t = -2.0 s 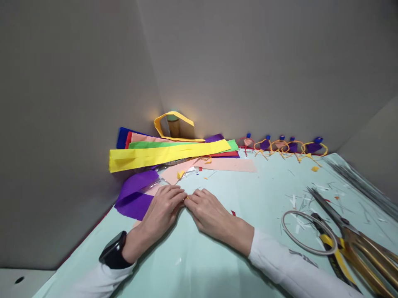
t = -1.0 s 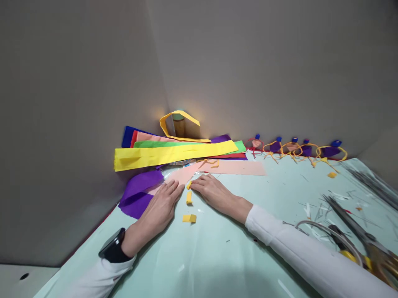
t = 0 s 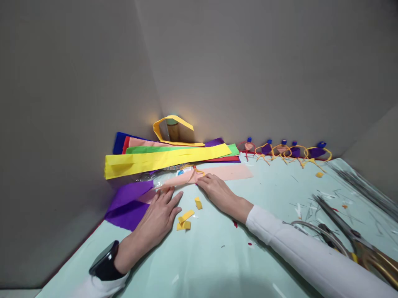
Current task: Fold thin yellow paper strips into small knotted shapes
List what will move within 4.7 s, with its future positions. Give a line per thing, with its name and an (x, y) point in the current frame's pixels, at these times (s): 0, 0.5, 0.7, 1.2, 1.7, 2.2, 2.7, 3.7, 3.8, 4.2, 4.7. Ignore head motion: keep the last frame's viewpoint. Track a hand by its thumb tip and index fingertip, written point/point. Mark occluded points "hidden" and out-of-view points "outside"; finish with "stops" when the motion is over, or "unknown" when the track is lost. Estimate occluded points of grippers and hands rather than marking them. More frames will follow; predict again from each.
thin yellow paper strip: (198, 171) (203, 173) (202, 175) (213, 174) (212, 173) (211, 173) (206, 171) (212, 251) (223, 263) (240, 277) (238, 260)
short red paper strip: (200, 175) (200, 175) (200, 175) (200, 175) (200, 178) (204, 178) (208, 178) outside outside outside outside
long peach paper strip: (192, 176) (195, 181) (193, 183) (201, 187) (197, 190) (186, 179) (183, 180) (184, 177) stops
left hand: (179, 206)/(183, 193) (168, 196)/(174, 189) (169, 197)/(176, 186) (166, 203)/(175, 207) (168, 203)/(178, 203) (159, 186)/(157, 180) (155, 188)/(157, 174) (216, 251)/(222, 233) (220, 257)/(223, 259) (224, 258)/(215, 284) (240, 265)/(239, 269)
right hand: (201, 187)/(197, 187) (210, 179)/(207, 178) (208, 180)/(204, 180) (220, 171)/(214, 172) (203, 175)/(199, 176) (226, 158)/(223, 162) (207, 170)/(210, 169) (218, 255)/(214, 247) (228, 266)/(223, 261) (271, 256)/(264, 251) (268, 264)/(264, 256)

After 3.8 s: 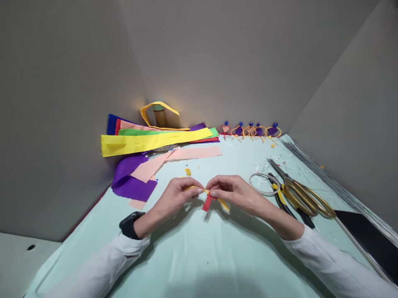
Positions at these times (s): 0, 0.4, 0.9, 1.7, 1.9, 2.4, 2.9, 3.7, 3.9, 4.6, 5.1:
thin yellow paper strip: (206, 191) (217, 200) (216, 192) (215, 186) (220, 189) (218, 189) (218, 187) (221, 191) (222, 190) (219, 196) (218, 230)
short red paper strip: (207, 203) (231, 196) (233, 199) (237, 203) (226, 204) (229, 192) (228, 190) (226, 215) (225, 213) (229, 203) (219, 213)
left hand: (204, 189)/(206, 193) (207, 193)/(202, 209) (217, 195)/(217, 200) (218, 187)/(224, 197) (224, 191)/(232, 203) (221, 193)/(220, 203) (218, 189)/(217, 201) (222, 190)/(221, 201) (226, 192)/(223, 206) (229, 206)/(233, 211) (232, 196)/(229, 198)
right hand: (209, 192)/(206, 193) (235, 187)/(232, 188) (233, 189)/(232, 188) (235, 191)/(232, 192) (228, 197)/(225, 196) (230, 193)/(227, 193) (238, 185)/(237, 189) (234, 195)/(233, 200) (235, 194)/(232, 196) (239, 189)/(238, 192) (232, 196)/(229, 201)

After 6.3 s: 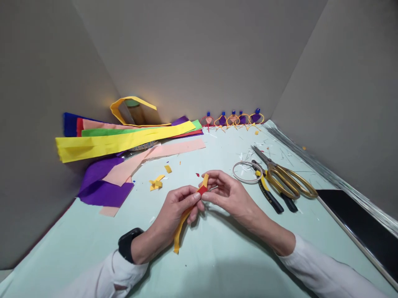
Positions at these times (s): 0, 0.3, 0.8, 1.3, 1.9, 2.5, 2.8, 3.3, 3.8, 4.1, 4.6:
thin yellow paper strip: (183, 222) (184, 224) (206, 199) (206, 194) (197, 188) (204, 211) (206, 211) (207, 211) (212, 209) (220, 220) (219, 219)
short red paper strip: (202, 190) (205, 190) (206, 190) (203, 191) (209, 177) (212, 189) (208, 196) (209, 192) (213, 184) (217, 190) (219, 188)
left hand: (203, 193)/(202, 204) (205, 194)/(203, 208) (207, 194)/(208, 204) (207, 195)/(207, 202) (194, 189)/(191, 207) (214, 187)/(216, 189) (217, 184)/(213, 187) (218, 186)/(215, 190) (215, 185)/(210, 188) (218, 191)/(215, 196) (222, 192)/(218, 196)
right hand: (202, 194)/(203, 178) (203, 194)/(203, 178) (209, 186)/(208, 174) (212, 179)/(213, 181) (219, 170)/(220, 174) (215, 180)/(215, 186) (216, 180)/(216, 186) (215, 178)/(215, 183) (218, 173)/(217, 177) (219, 175)/(218, 178) (221, 176)/(221, 179)

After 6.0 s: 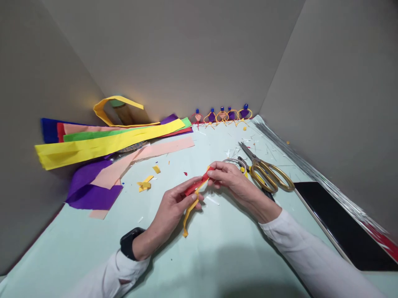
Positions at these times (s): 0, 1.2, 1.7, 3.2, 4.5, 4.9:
thin yellow paper strip: (192, 206) (185, 217) (179, 224) (181, 202) (192, 187) (193, 189)
left hand: (200, 193)/(202, 177) (201, 195)/(203, 197) (200, 192)/(199, 189) (191, 186)/(195, 182) (195, 187)/(199, 189) (197, 188)/(198, 191)
right hand: (207, 173)/(208, 176) (206, 174)/(208, 176) (204, 172)/(205, 174) (192, 198)/(186, 198) (192, 186)/(190, 190) (196, 184)/(193, 189)

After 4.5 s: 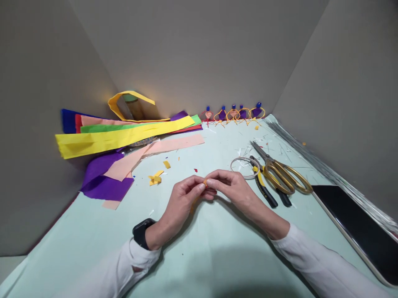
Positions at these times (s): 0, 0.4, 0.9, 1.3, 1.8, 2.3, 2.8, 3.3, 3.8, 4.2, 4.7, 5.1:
thin yellow paper strip: (205, 182) (206, 184) (206, 186) (202, 196) (204, 193) (198, 203) (199, 197) (197, 199) (198, 200) (198, 203) (197, 201) (196, 199)
short red paper strip: hidden hidden (206, 192) (213, 184) (204, 197) (203, 200) (204, 191) (203, 192) (206, 186) (201, 191) (194, 198) (194, 198)
left hand: (209, 183)/(212, 185) (211, 183)/(211, 187) (209, 183)/(209, 189) (210, 185)/(209, 192) (211, 187)/(205, 186) (211, 188)/(213, 187) (209, 186)/(209, 178) (210, 186)/(206, 174) (210, 184)/(209, 182) (209, 184)/(207, 191) (206, 181)/(205, 186) (205, 181)/(204, 187)
right hand: (206, 181)/(203, 185) (209, 180)/(205, 185) (213, 177)/(212, 182) (214, 176)/(213, 180) (214, 176)/(213, 180) (213, 177)/(213, 181) (209, 185)/(205, 169) (211, 178)/(207, 174) (208, 181)/(207, 184) (208, 184)/(205, 187) (210, 186)/(198, 183) (208, 186)/(197, 183)

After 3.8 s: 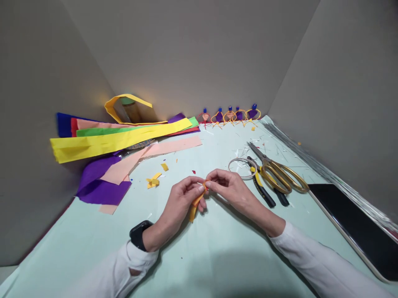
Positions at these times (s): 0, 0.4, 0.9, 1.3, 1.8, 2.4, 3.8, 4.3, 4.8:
short red paper strip: (205, 187) (199, 193) (192, 200) (193, 200) (194, 199) (195, 198) (195, 200) (201, 188) (202, 184)
left hand: (208, 186)/(207, 183) (208, 185)/(205, 192) (204, 182)/(203, 187) (203, 182)/(202, 188) (205, 183)/(204, 188) (203, 183)/(204, 191) (204, 185)/(204, 192) (205, 186)/(203, 195) (210, 189)/(208, 193)
right hand: (206, 183)/(206, 186) (207, 185)/(203, 188) (208, 188)/(196, 184) (206, 187)/(196, 185) (204, 183)/(202, 186) (208, 189)/(200, 187) (204, 188)/(201, 188) (203, 187)/(201, 190) (207, 182)/(205, 186)

